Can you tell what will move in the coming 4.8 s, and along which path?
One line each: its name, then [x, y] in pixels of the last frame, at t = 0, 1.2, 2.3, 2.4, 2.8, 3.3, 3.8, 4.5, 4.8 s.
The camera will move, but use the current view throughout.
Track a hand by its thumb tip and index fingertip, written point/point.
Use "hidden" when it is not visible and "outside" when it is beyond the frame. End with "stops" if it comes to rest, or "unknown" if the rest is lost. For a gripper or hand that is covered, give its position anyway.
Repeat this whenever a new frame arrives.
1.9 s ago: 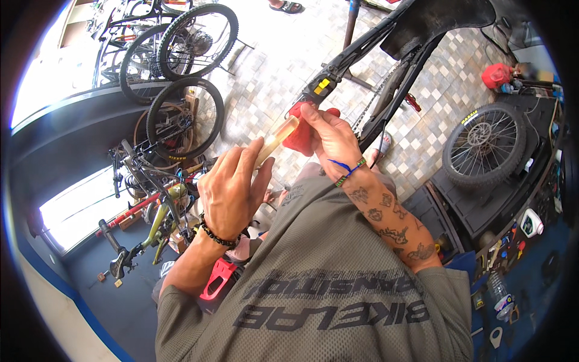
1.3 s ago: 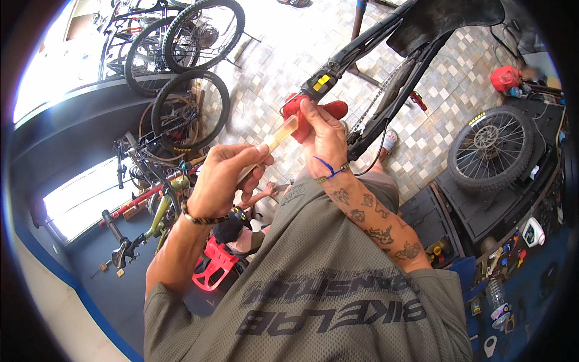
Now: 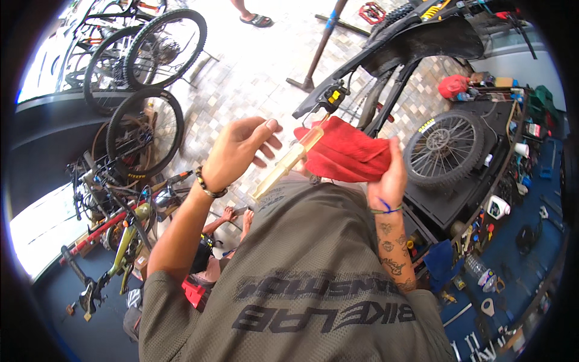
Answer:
red cloth rag: [346, 152] [344, 141] [357, 139] [355, 139] [324, 148] stops
left hand: [273, 123]/[280, 132] [310, 124]/[310, 119] [305, 128]/[315, 125] [305, 127]/[313, 124] [307, 128]/[316, 121] [312, 115]/[318, 117] [311, 133]/[316, 124] [301, 125]/[312, 124] [313, 131]/[313, 122]
right hand: [397, 140]/[378, 137] [340, 134]/[344, 125] [401, 132]/[406, 122] [399, 131]/[403, 121] [349, 117]/[347, 105] [325, 110]/[325, 100] stops

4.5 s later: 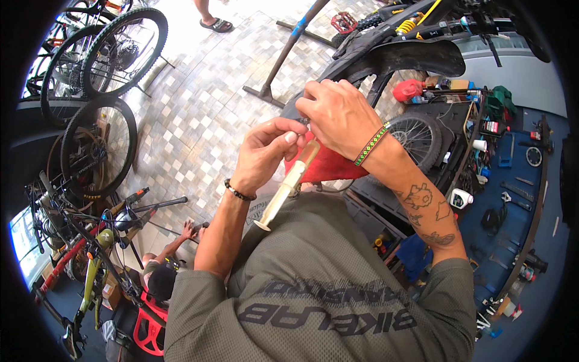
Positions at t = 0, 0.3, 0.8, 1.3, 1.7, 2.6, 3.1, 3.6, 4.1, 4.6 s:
small L-shaped hex key: [306, 124] [302, 120] [298, 116] [339, 72] hidden hidden [448, 217] stops
left hand: [290, 131]/[300, 131] [301, 137]/[303, 128] [276, 114]/[287, 119] [224, 97]/[241, 93] [212, 171]/[213, 178] [267, 176]/[262, 175] [268, 178]/[264, 179] [277, 174]/[272, 173] [280, 177]/[275, 177] [279, 178]/[274, 178]
right hand: [311, 114]/[311, 111] [313, 111]/[312, 107] [316, 109]/[315, 106] [356, 85]/[361, 79] [434, 203]/[437, 203] [448, 212]/[449, 212] [437, 218]/[438, 218] stops

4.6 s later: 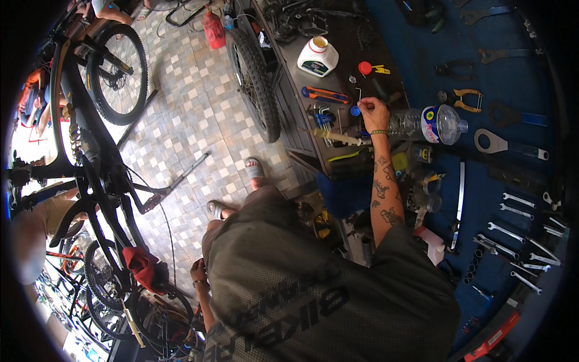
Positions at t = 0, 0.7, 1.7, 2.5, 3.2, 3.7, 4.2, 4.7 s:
translucent bleed syringe with brass tip: [339, 138] [339, 138] [327, 141] [150, 319] [146, 325] [143, 302] [143, 301] [136, 303]
small L-shaped hex key: [360, 94] [367, 104] [359, 88] hidden hidden hidden hidden hidden
left hand: [200, 256]/[202, 256] [198, 254]/[199, 254] [183, 236]/[183, 234] [151, 334]/[142, 318] [140, 326]/[141, 319] [141, 309]/[143, 300] [139, 306]/[141, 297] [135, 309]/[135, 301]
right hand: [358, 102]/[362, 101] [363, 104]/[367, 101] [336, 148]/[335, 137] [166, 324]/[152, 311] [137, 289]/[138, 284] [140, 287]/[143, 284] [139, 285]/[142, 281] [120, 285]/[119, 281]

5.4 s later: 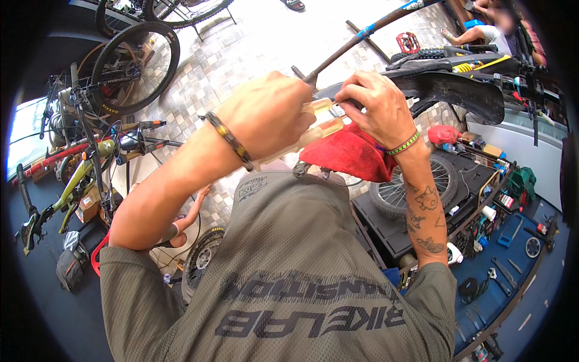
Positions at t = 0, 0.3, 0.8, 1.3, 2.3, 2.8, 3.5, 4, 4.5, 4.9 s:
translucent bleed syringe with brass tip: [309, 108] [303, 107] [305, 113] [290, 115] [297, 117] [297, 125] [295, 124] [288, 124] [289, 124] [287, 118]
left hand: [308, 113]/[301, 102] [299, 110]/[297, 105] [282, 136]/[303, 113] [287, 128]/[296, 104] [299, 127]/[304, 108] [298, 141]/[308, 119] [282, 141]/[291, 117] [284, 139]/[287, 113] [282, 140]/[283, 118] [279, 134]/[284, 110]
right hand: [344, 103]/[347, 99] [344, 102]/[349, 96] [349, 101]/[348, 96] [348, 99]/[348, 95] [349, 101]/[349, 94] [350, 100]/[351, 97] [350, 102]/[350, 95] [356, 104]/[352, 79] [365, 109]/[361, 90] [355, 105]/[349, 97]

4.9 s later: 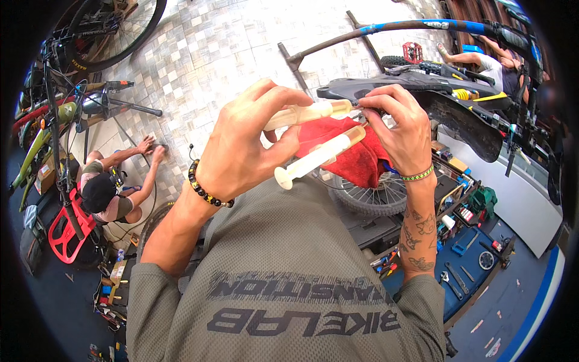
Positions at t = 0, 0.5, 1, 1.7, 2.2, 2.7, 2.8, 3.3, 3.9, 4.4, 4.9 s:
translucent bleed syringe with brass tip: [306, 114] [311, 121] [316, 129] [307, 119] [312, 123] [299, 112] [298, 110] [313, 108] [317, 108] [331, 123] [306, 124]
left hand: [291, 129]/[305, 103] [303, 140]/[313, 110] [310, 148]/[324, 121] [303, 132]/[305, 105] [284, 144]/[314, 119] [285, 124]/[288, 100] [285, 120]/[285, 101] [295, 122]/[307, 103] [304, 119]/[309, 100] [299, 147]/[334, 126] [304, 143]/[318, 109]
right hand: [370, 111]/[368, 102] [370, 110]/[373, 104] [366, 109]/[366, 101] [362, 107]/[364, 103] [350, 104]/[349, 101] [345, 103]/[347, 103] [347, 102]/[349, 102] [350, 105]/[350, 101] [355, 105]/[357, 101] stops

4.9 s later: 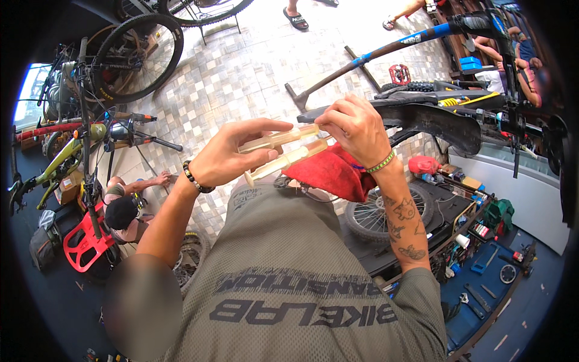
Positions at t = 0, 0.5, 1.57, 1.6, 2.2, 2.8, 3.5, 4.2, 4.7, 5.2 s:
translucent bleed syringe with brass tip: [279, 139] [281, 138] [278, 137] [279, 138] [283, 122] [283, 127] [289, 143] [303, 152] [279, 153] [285, 146]
left hand: [277, 154]/[289, 128] [278, 149]/[285, 128] [283, 147]/[280, 128] [284, 149]/[280, 129] [291, 119]/[284, 119] [292, 132]/[284, 118] [282, 156]/[289, 135] [298, 165]/[305, 143] [288, 146]/[298, 149] [311, 137]/[297, 148]
right hand: [326, 126]/[325, 122] [327, 126]/[328, 122] [341, 129]/[339, 117] [349, 128]/[346, 115] [351, 127]/[344, 114] [343, 128]/[341, 121] [339, 130]/[340, 126] [377, 174]/[382, 166] [295, 196]/[301, 191] [257, 200]/[285, 214]

